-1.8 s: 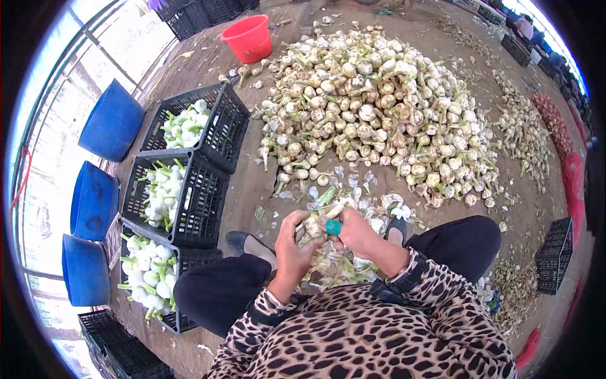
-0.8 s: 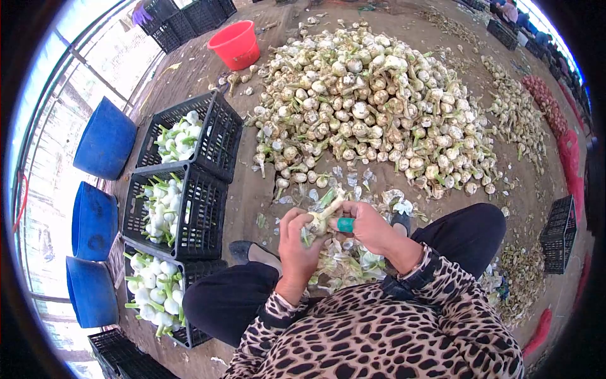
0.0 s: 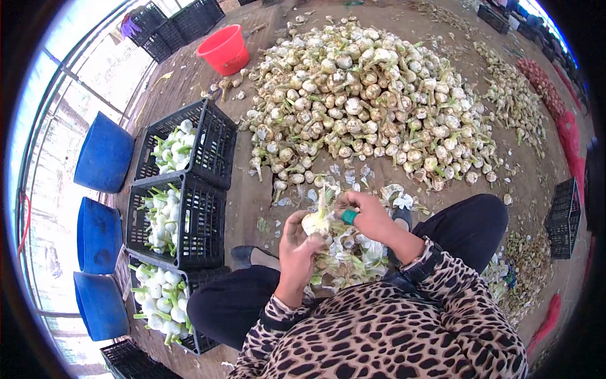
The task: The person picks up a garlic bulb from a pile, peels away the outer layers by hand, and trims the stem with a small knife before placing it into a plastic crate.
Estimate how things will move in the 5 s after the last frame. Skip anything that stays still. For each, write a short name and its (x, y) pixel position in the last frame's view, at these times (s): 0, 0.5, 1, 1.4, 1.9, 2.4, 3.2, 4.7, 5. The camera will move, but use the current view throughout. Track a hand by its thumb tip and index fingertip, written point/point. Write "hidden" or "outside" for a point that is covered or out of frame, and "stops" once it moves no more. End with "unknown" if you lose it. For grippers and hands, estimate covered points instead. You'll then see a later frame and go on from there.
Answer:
garlic bulb with dirty brown skin: (315, 224) (325, 239) (321, 236) (326, 245) (315, 231) (320, 238) (328, 218) stops
small knife: (341, 208) (329, 211) (332, 215) (333, 220) (350, 206) (343, 214) (341, 207) (342, 212) (346, 207)
left hand: (321, 237)/(307, 214) (329, 234)/(330, 217) (327, 229)/(328, 221) (327, 235)/(331, 226) (321, 222)/(324, 222) (306, 218)/(320, 221) (332, 231)/(320, 206) (331, 230)/(312, 208) (327, 222)/(318, 207)
right hand: (340, 212)/(339, 207) (330, 218)/(321, 201) (325, 222)/(312, 216) (326, 228)/(317, 207) (340, 213)/(342, 192) (338, 223)/(330, 204) (335, 208)/(335, 209) (338, 216)/(342, 206) (346, 212)/(349, 200)

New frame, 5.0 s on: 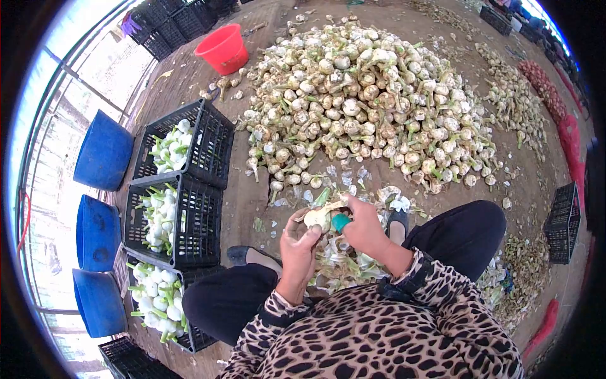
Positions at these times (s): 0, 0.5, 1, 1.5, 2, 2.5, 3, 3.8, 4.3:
garlic bulb with dirty brown skin: (317, 220) (314, 219) (314, 220) (324, 230) (316, 223) (317, 229) (302, 225) (308, 228) (310, 228)
small knife: (337, 211) (333, 215) (332, 222) (360, 192) (338, 212) (359, 187) (319, 220) (331, 205) (326, 228)
left hand: (317, 227)/(309, 211) (315, 226)/(310, 210) (320, 228)/(305, 212) (322, 238)/(320, 217) (315, 231)/(314, 208) (309, 232)/(309, 218) (292, 224)/(298, 212) (299, 226)/(308, 219) (306, 227)/(305, 217)
right hand: (337, 216)/(340, 205) (326, 220)/(328, 206) (334, 227)/(335, 208) (354, 198)/(360, 187) (327, 216)/(329, 208) (357, 191)/(354, 170) (321, 228)/(319, 213) (333, 207)/(332, 201) (336, 231)/(328, 220)

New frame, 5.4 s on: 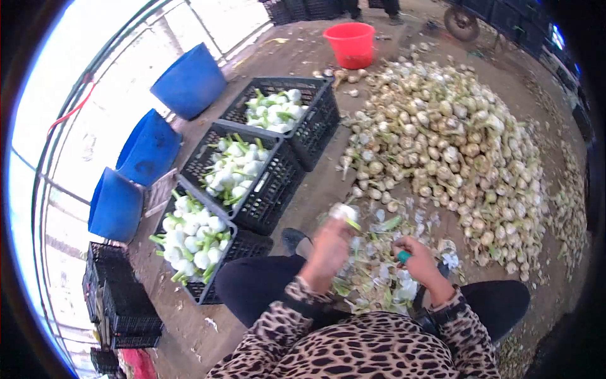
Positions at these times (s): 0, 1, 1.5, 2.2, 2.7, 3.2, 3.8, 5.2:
small garlic bulb with green stem: (392, 206) (377, 204) (391, 238) (387, 247) (389, 243) (397, 253) (392, 241) (403, 266)
small knife: (398, 251) (386, 202) (404, 237) (405, 247) (405, 247) (450, 227) (406, 247) (417, 237)
left hand: (336, 215)/(343, 212) (357, 217)/(360, 218) (395, 250)/(388, 228) (385, 254)/(383, 236) (393, 247)/(389, 235) (391, 253)/(402, 239) (388, 242)/(393, 232) (400, 273)/(404, 251)
right hand: (396, 251)/(395, 246) (386, 198)/(381, 201) (399, 234)/(397, 236) (397, 248)/(399, 243) (402, 244)/(405, 234) (458, 216)/(449, 211) (411, 252)/(410, 240) (426, 242)/(425, 233)

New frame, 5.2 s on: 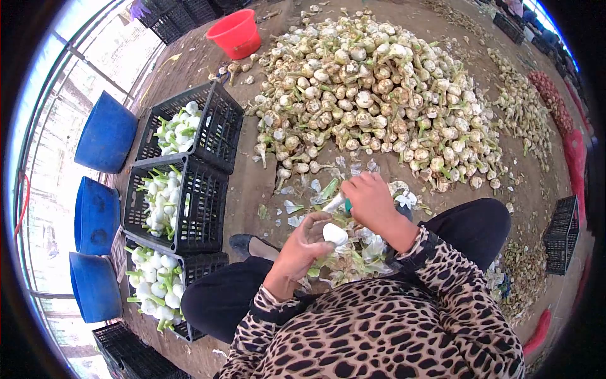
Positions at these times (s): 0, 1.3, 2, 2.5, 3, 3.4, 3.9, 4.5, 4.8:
garlic bulb with long pale stem: (314, 167) (308, 162) (310, 211) (307, 220) (312, 218) (312, 220) (323, 220) (323, 231) (309, 215)
small knife: (343, 198) (321, 177) (332, 209) (327, 211) (329, 208) (333, 211) (347, 209) (372, 190) (351, 223)
left hand: (332, 244)/(330, 219) (284, 202)/(286, 197) (325, 228)/(305, 199) (322, 232)/(304, 207) (321, 230)/(304, 203) (321, 232)/(308, 203) (304, 214)/(314, 203) (307, 228)/(327, 213) (298, 215)/(309, 201)
right hand: (355, 199)/(349, 191) (326, 180)/(322, 177) (324, 206)/(326, 215) (319, 211)/(320, 215) (319, 208)/(319, 209) (324, 214)/(324, 211) (336, 217)/(332, 217) (376, 192)/(356, 183) (351, 231)/(349, 213)

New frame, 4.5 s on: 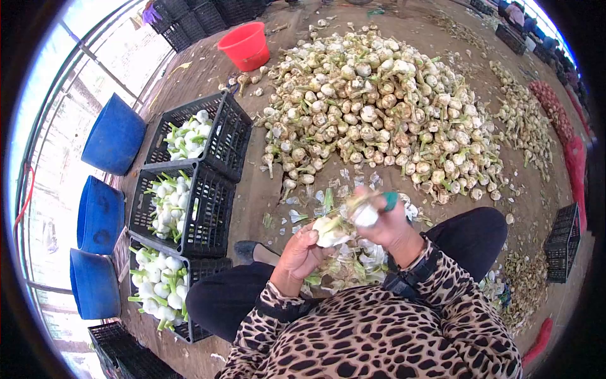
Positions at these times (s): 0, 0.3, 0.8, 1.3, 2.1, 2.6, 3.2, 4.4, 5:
garlic bulb with long pale stem: (328, 231) (316, 218) (322, 222) (314, 222) (322, 225) (324, 232) (301, 226) hidden hidden
garlic bulb with thick green stem: (307, 178) (307, 178) (307, 178) (307, 178) (307, 178) (307, 178) hidden (305, 176) (299, 210)
small knife: (373, 197) (354, 229) (343, 203) (331, 220) (344, 209) (337, 222) (364, 200) hidden (312, 199)
left hand: (313, 231)/(331, 219) (304, 220)/(315, 207) (316, 228)/(322, 211) (312, 222)/(309, 211) (329, 241)/(314, 213) (336, 246)/(324, 216) (314, 233)/(298, 208) (267, 211)/(267, 206) (296, 208)/(293, 196)
right hand: (377, 198)/(358, 190) (354, 236)/(352, 220) (338, 203)/(333, 199) (337, 228)/(331, 209) (342, 213)/(343, 202) (332, 227)/(337, 224) (349, 208)/(345, 197) (307, 180)/(301, 173) (307, 201)/(302, 198)

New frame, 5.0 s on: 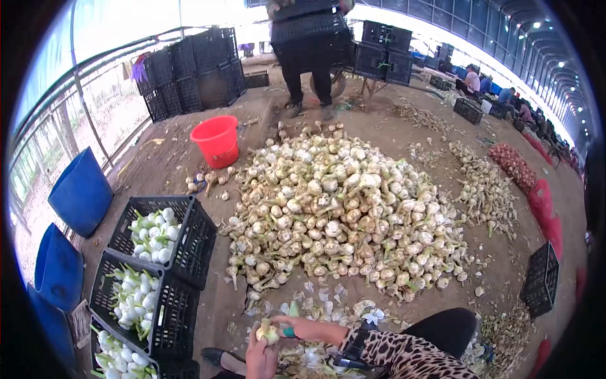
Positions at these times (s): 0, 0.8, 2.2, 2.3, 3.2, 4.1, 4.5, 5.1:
garlic bulb with thick green stem: (268, 334) (292, 342) (288, 337) (292, 340) (284, 345) (286, 345) (283, 353) (280, 356)
small knife: (281, 327) (306, 350) (308, 349) (315, 353) (302, 355) (312, 351) (297, 360) (295, 361)
left hand: (267, 338)/(264, 326) (299, 367)/(283, 348) (294, 357)/(286, 340) (288, 357)/(291, 343) (283, 360)/(285, 341) (282, 362)/(284, 347) (287, 364)/(285, 352) (291, 370)/(269, 346)
right hand: (277, 330)/(271, 324) (301, 352)/(300, 354) (302, 356)/(304, 342) (307, 358)/(304, 354) (309, 356)/(299, 349) (307, 355)/(305, 342) (295, 365)/(293, 355) (303, 361)/(294, 352)

